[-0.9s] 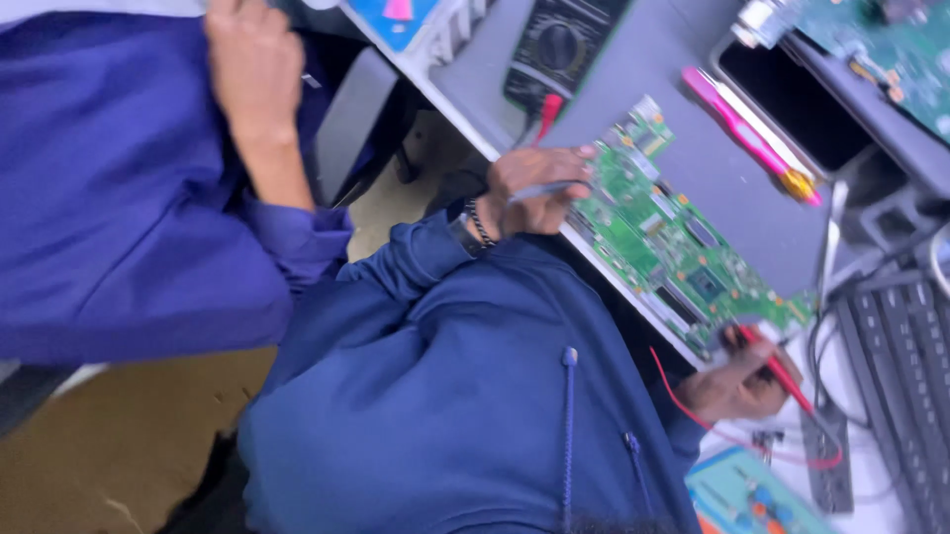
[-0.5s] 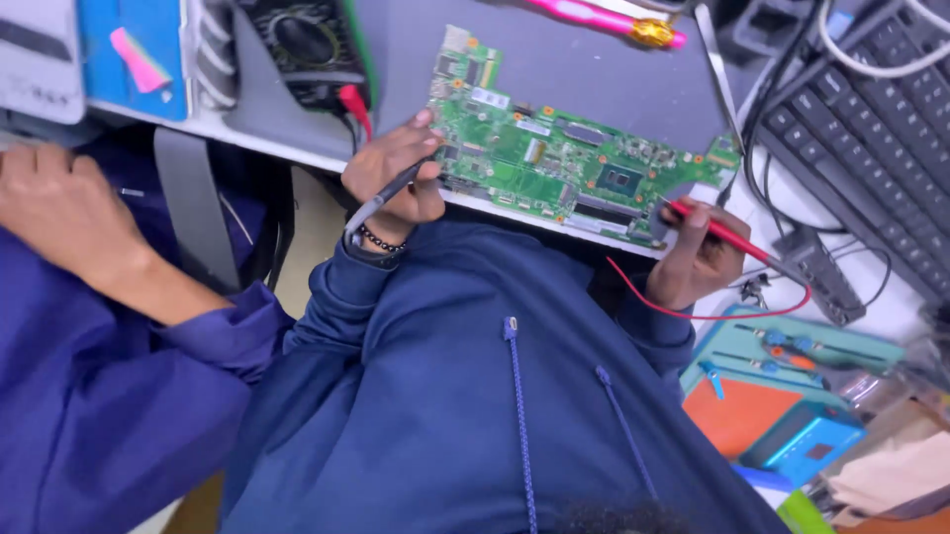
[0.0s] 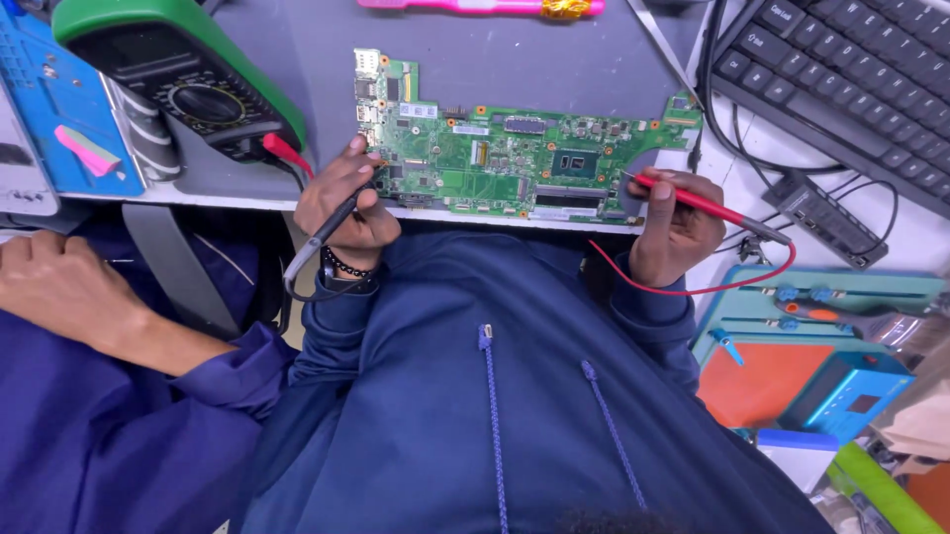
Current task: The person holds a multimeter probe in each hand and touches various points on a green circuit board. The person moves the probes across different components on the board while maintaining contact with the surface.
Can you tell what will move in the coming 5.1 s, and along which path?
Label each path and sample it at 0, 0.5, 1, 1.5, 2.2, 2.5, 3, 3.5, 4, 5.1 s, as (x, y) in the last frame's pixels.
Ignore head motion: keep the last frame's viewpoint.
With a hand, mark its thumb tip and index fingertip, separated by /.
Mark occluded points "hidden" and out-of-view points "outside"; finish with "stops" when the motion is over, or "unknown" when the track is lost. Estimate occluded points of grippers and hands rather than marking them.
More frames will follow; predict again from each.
left hand: (379, 203)/(376, 169) (383, 207)/(378, 171) (374, 189)/(367, 165) (376, 189)/(369, 166) (379, 192)/(374, 167) (381, 184)/(376, 158) (375, 187)/(370, 157) stops
right hand: (667, 183)/(667, 184) (648, 180)/(673, 179) (675, 176)/(675, 174) (658, 181)/(660, 180) (660, 180)/(659, 180) (654, 180)/(659, 178) (652, 176)/(658, 175) (662, 182)/(667, 178) stops

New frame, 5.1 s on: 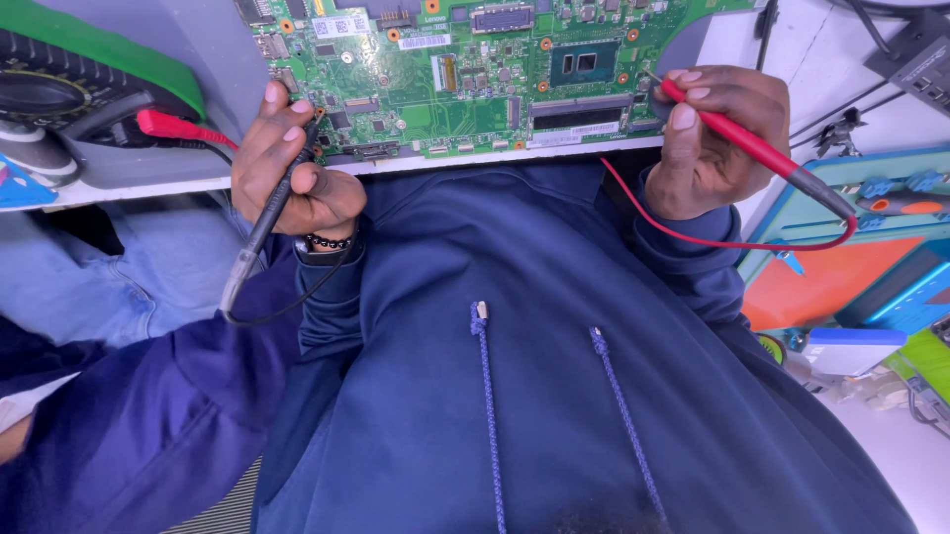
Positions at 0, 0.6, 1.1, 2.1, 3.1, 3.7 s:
red multimeter probe: (753, 145) (749, 147) (751, 147) (766, 136) (793, 145) (785, 135)
black multimeter probe: (267, 220) (265, 223) (265, 226) (269, 224) (282, 235) (266, 227)
left hand: (302, 183)/(293, 137) (299, 184)/(292, 140) (301, 185)/(292, 137) (303, 181)/(295, 137) (323, 186)/(317, 131) (301, 191)/(291, 146)
right hand: (695, 105)/(699, 94) (688, 109)/(696, 96) (692, 108)/(696, 97) (703, 102)/(706, 89) (728, 116)/(730, 98) (719, 104)/(721, 95)

